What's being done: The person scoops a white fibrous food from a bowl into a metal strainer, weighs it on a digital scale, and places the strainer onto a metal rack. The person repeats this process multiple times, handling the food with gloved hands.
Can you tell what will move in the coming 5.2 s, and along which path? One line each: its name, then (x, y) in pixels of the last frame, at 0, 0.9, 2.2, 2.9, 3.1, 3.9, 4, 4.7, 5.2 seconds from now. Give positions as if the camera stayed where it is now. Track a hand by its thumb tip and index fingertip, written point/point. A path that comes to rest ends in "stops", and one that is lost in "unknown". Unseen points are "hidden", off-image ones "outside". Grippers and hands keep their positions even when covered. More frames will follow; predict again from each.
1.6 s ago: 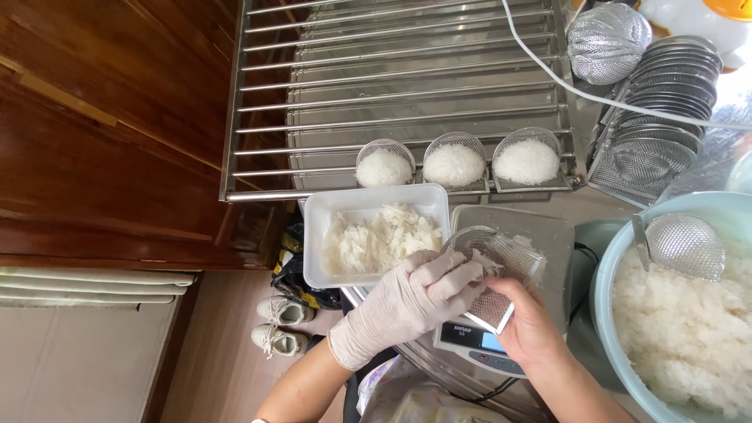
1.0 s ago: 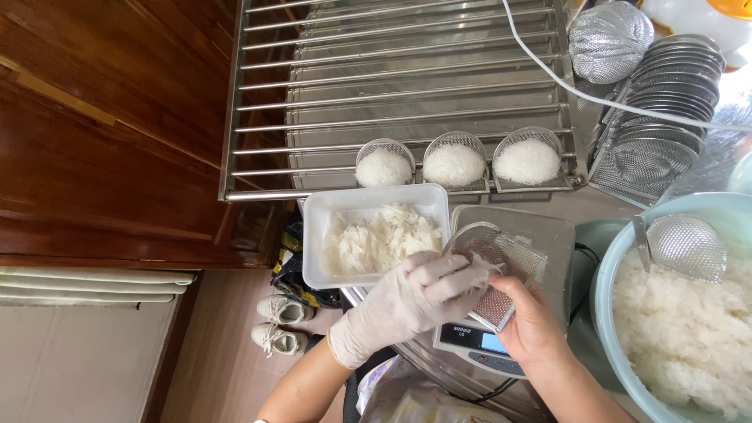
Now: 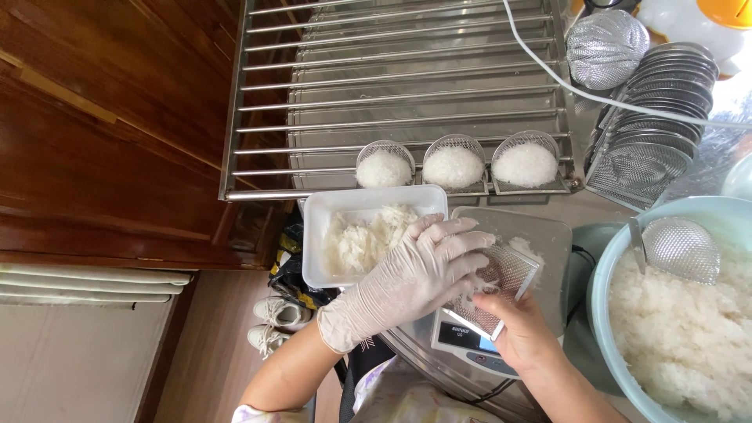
left hand: (477, 282)/(484, 258) (494, 271)/(493, 256) (463, 291)/(486, 290) (456, 290)/(481, 282) (452, 284)/(475, 278) (453, 286)/(481, 279) (460, 291)/(490, 284) (452, 274)/(479, 259) (465, 283)/(492, 268)
right hand: (475, 298)/(479, 273) (497, 284)/(482, 264) (493, 271)/(485, 252) (490, 273)/(482, 259) (491, 274)/(480, 262) (494, 267)/(483, 253) (492, 268)/(485, 250) (507, 264)/(486, 253) (500, 268)/(482, 256)

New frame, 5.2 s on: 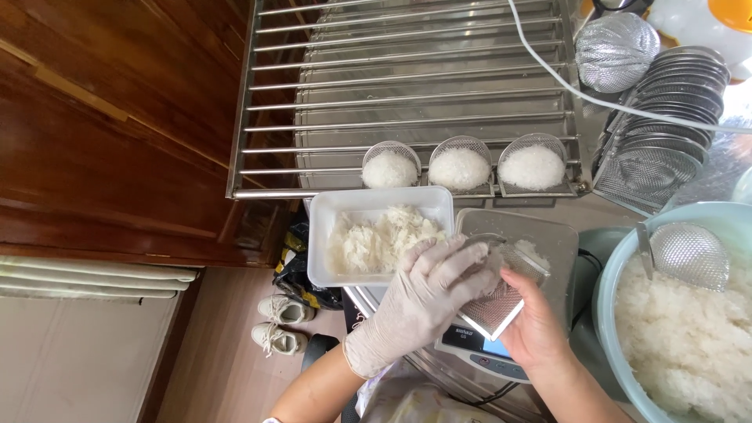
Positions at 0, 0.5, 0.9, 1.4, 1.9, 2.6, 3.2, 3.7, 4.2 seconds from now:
metal mesh strainer mold: (498, 283) (519, 278) (523, 273) (511, 271) (506, 266) (499, 266) stops
left hand: (466, 285)/(493, 270) (350, 227)/(365, 237) (344, 225)/(361, 224) (350, 230)/(358, 227) (367, 230)/(365, 230) (471, 273)/(463, 267) (477, 280)/(466, 266) (472, 272)/(471, 262) (476, 266)/(473, 263)
right hand: (503, 271)/(485, 259) (543, 267)/(521, 247) (545, 261)/(524, 242) (529, 261)/(513, 241) (527, 256)/(507, 239) (523, 255)/(504, 239) (526, 254)/(505, 237) (525, 257)/(505, 240) (516, 259)/(501, 241)

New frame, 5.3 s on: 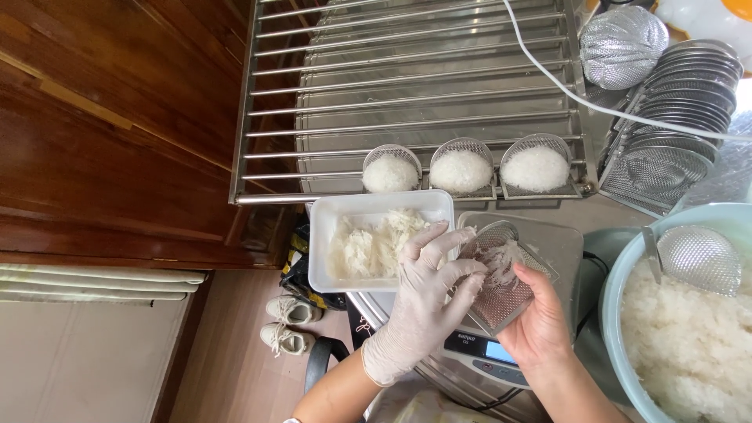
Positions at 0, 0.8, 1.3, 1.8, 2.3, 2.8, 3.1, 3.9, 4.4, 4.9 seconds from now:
metal mesh strainer mold: (501, 275) (501, 278) (521, 265) (515, 265) (498, 265) (489, 274) (489, 278) (483, 270) (483, 268) (483, 259)
left hand: (478, 274)/(479, 264) (488, 278)/(500, 263) (386, 236)/(388, 233) (396, 234)/(393, 234) (417, 243)/(420, 234) (471, 252)/(487, 249) (493, 248)/(517, 245) (478, 234)/(492, 228) (483, 238)/(497, 235) (467, 269)/(483, 264)
right hand: (515, 265)/(499, 245) (513, 267)/(498, 248) (547, 254)/(531, 230) (539, 255)/(518, 230) (528, 251)/(502, 235) (517, 253)/(489, 241) (512, 255)/(488, 240) (512, 248)/(489, 238) (512, 242)/(482, 232) (508, 244)/(484, 231)

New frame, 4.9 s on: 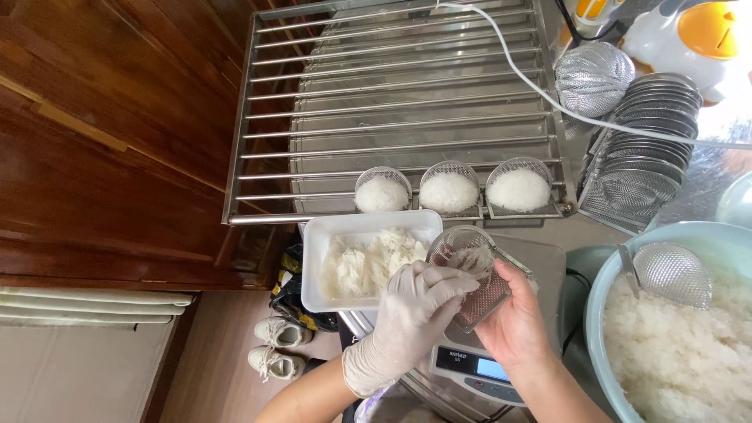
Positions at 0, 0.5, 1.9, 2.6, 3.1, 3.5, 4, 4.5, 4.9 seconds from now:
metal mesh strainer mold: (472, 276) (471, 275) (474, 277) (476, 279) (563, 274) (610, 288) (619, 300) (623, 298) (628, 301)
portion of white fibrous food: hidden hidden hidden hidden (505, 303) (526, 301) (507, 293) (517, 293) hidden
left hand: (458, 286)/(472, 281) (453, 295)/(467, 289) (468, 294)/(451, 287) (456, 294)/(442, 274) (519, 342)/(506, 274) (551, 303)/(528, 278) (522, 337)/(538, 261) (519, 323)/(527, 289) (518, 336)/(557, 272)
right hand: (496, 261)/(473, 249) (487, 273)/(474, 256) (491, 272)/(467, 255) (495, 277)/(474, 257) (603, 275)/(576, 240) (655, 292)/(642, 249) (661, 303)/(640, 264) (666, 303)/(640, 260) (671, 305)/(642, 259)

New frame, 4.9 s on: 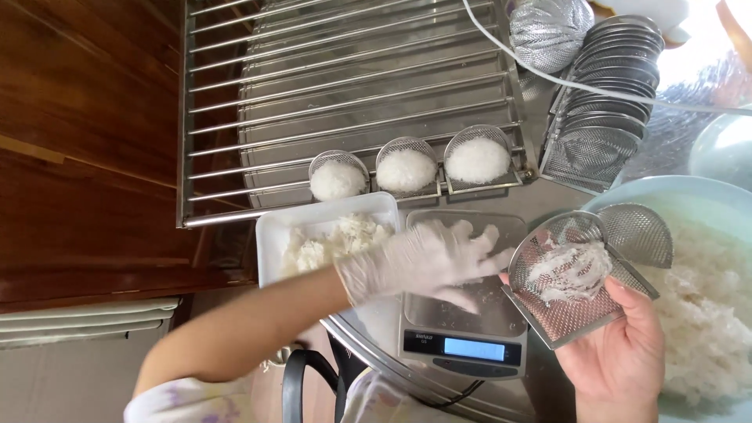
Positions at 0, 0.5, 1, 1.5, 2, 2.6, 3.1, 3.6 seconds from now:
metal mesh strainer mold: (571, 277) (563, 280) (558, 275) (569, 276) (508, 291) (492, 295) (509, 301) (638, 331)
left hand: (477, 317)/(510, 248) (447, 308)/(487, 286) (460, 274)/(484, 289) (479, 241)/(485, 245) (525, 278)/(506, 270) (520, 289)/(518, 261) (535, 298)/(543, 257) (562, 265)/(621, 212)
right hand: (611, 278)/(585, 231) (605, 279)/(581, 234) (593, 277)/(572, 239) (609, 283)/(583, 235) (526, 275)/(497, 251) (518, 267)/(491, 250) (537, 273)/(509, 254) (717, 329)/(652, 268)

